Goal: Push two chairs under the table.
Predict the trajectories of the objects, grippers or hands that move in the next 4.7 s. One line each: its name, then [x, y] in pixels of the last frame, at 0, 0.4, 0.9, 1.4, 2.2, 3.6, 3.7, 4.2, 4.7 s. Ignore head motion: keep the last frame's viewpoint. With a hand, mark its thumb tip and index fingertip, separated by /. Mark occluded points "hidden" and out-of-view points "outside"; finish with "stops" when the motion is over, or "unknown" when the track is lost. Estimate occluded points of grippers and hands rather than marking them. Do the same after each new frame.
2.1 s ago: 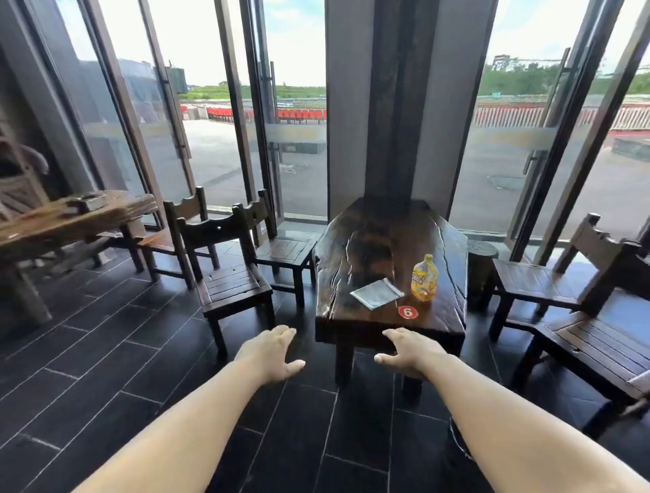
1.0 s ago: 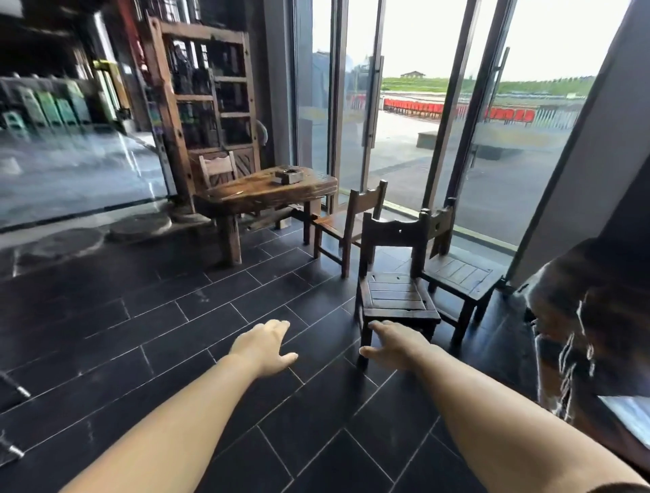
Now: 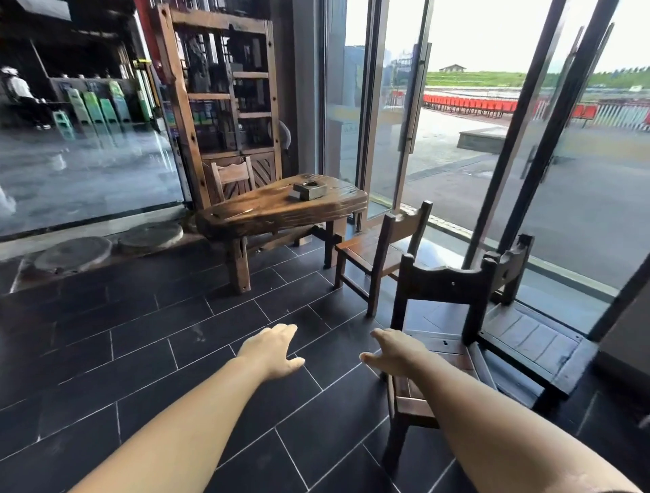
wooden chair with reddish slatted seat and dark knots: [442, 348] [442, 348] [442, 348] [442, 348] [442, 348] [442, 348] [442, 348] [442, 348] [432, 377]
left hand: [304, 357]/[295, 323] [300, 279]/[295, 262] [306, 238]/[304, 227] [334, 211]/[332, 204] [391, 197]/[396, 194] [477, 250]/[494, 258] [476, 254]/[492, 264] [458, 256]/[469, 271] [452, 266]/[465, 280]
right hand: [360, 356]/[375, 344] [339, 280]/[352, 277] [337, 241]/[348, 239] [359, 216]/[368, 219] [410, 208]/[422, 214] [470, 264]/[475, 282] [466, 265]/[469, 283] [451, 262]/[444, 275] [440, 268]/[430, 275]

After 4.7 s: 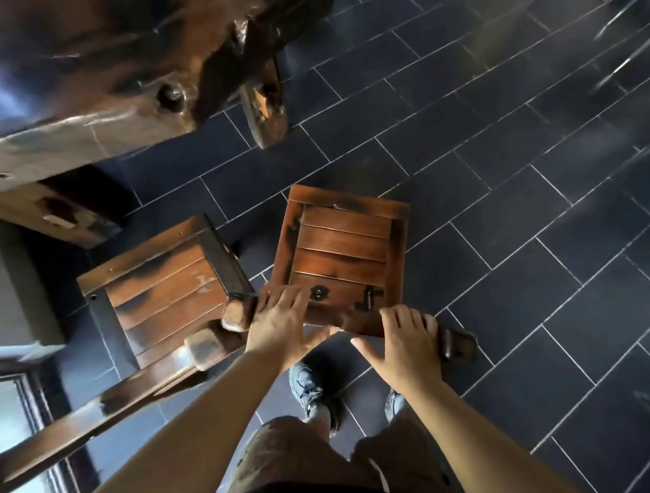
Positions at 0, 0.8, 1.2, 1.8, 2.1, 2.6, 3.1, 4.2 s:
wooden chair with reddish slatted seat and dark knots: [340, 269] [341, 266] [336, 253] [311, 228] [301, 225] [301, 223] [298, 219] [257, 164]
left hand: [333, 326]/[310, 292] [340, 320]/[306, 307] [342, 309]/[309, 299] [336, 267]/[303, 270] [333, 252]/[303, 264] [334, 249]/[303, 266] [329, 246]/[297, 254] [273, 157]/[245, 177]
right hand: [357, 336]/[385, 320] [360, 324]/[389, 316] [362, 304]/[390, 292] [354, 255]/[374, 237] [348, 238]/[363, 220] [347, 239]/[365, 221] [342, 232]/[360, 214] [286, 152]/[303, 140]

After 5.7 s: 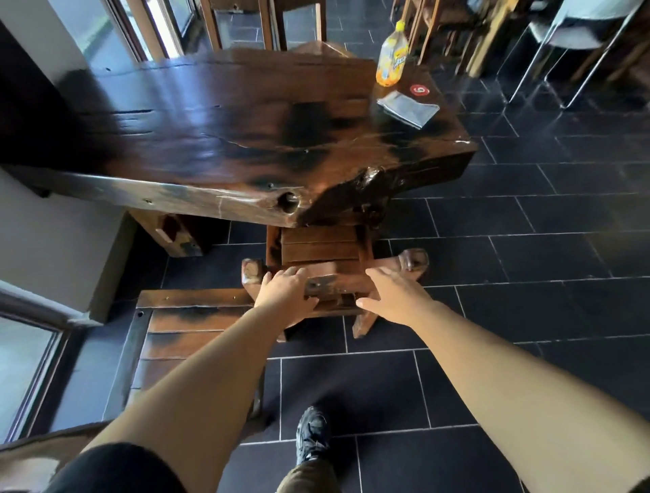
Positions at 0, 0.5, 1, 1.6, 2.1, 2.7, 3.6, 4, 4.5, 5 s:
wooden chair with reddish slatted seat and dark knots: [325, 259] [332, 279] stops
wooden chair with dark-edged slatted seat: [178, 351] [178, 351] [178, 351] [178, 351] [178, 351] [179, 372] [187, 336] [191, 309] [194, 284] [195, 270]
left hand: [316, 299]/[308, 273] [312, 416]/[301, 366] [199, 461]/[187, 405] outside/[2, 429] outside/[24, 435] [48, 487]/[22, 465] [85, 411]/[64, 397] [108, 362]/[90, 348] [120, 317]/[106, 306] [126, 293]/[117, 281]
right hand: [358, 299]/[368, 270] [363, 393]/[375, 349] [267, 450]/[288, 389] [47, 469]/[97, 416] [48, 479]/[111, 430] [72, 480]/[131, 456] [108, 407]/[158, 388] [128, 356]/[172, 339] [135, 311]/[182, 297] [142, 287]/[185, 273]

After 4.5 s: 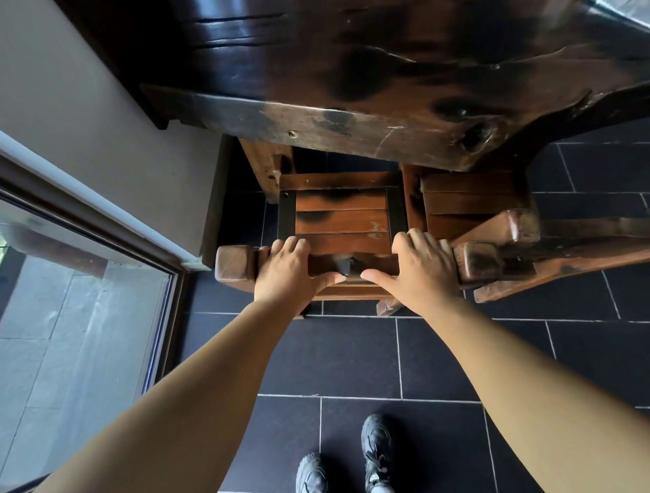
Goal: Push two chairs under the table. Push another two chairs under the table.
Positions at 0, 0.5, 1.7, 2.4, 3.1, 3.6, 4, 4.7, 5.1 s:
wooden chair with dark-edged slatted seat: [341, 234] [341, 217] [337, 230] [337, 230] [337, 230] [337, 230] [337, 230] hidden hidden
left hand: [340, 274]/[309, 258] [341, 244]/[311, 228] [286, 351]/[272, 299] [259, 482]/[259, 399] outside outside outside outside outside
right hand: [365, 268]/[400, 253] [363, 238]/[396, 222] [383, 363]/[403, 306] outside/[429, 417] outside outside outside outside outside

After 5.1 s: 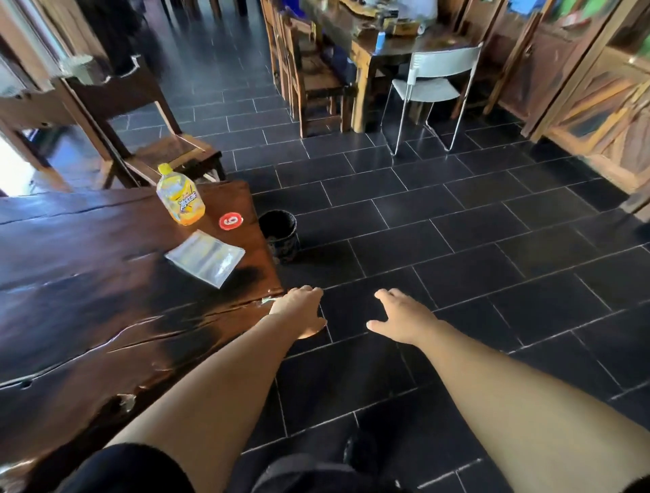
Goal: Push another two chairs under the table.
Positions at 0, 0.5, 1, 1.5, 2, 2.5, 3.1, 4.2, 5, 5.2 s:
left hand: [325, 319]/[319, 293] [332, 245]/[324, 232] [318, 167]/[309, 162] [307, 120]/[295, 118] [291, 94]/[280, 92] [243, 69]/[234, 68] [209, 51]/[200, 51] [134, 34]/[126, 37] [97, 41]/[90, 48] [100, 47]/[98, 53]
right hand: [367, 322]/[376, 297] [370, 230]/[373, 216] [343, 155]/[344, 148] [328, 102]/[326, 98] [308, 82]/[303, 80] [257, 56]/[254, 54] [221, 43]/[218, 42] [143, 31]/[136, 31] [89, 37]/[77, 40] [88, 43]/[77, 48]

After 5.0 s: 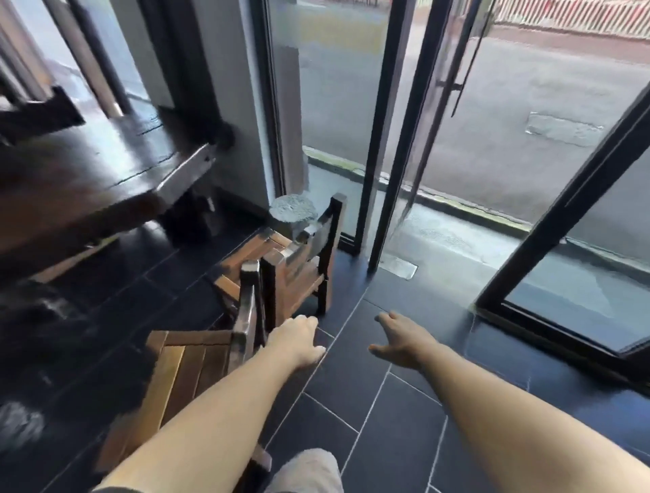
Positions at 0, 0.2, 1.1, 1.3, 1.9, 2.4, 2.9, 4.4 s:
wooden chair with one golden seat slat: [198, 376] [198, 376] [198, 376] [201, 355] [206, 360] [201, 359] [192, 351] [175, 325]
left hand: [324, 346]/[313, 324] [289, 339]/[276, 326] [228, 337]/[208, 344] [237, 340]/[225, 354] [246, 352]/[231, 373] [244, 348]/[231, 373] [226, 352]/[207, 373] [188, 340]/[160, 358]
right hand: [369, 346]/[378, 321] [331, 329]/[337, 306] [238, 321]/[218, 311] [250, 323]/[233, 315] [247, 328]/[244, 314] [249, 331]/[249, 311] [237, 331]/[239, 312] [197, 330]/[213, 313]

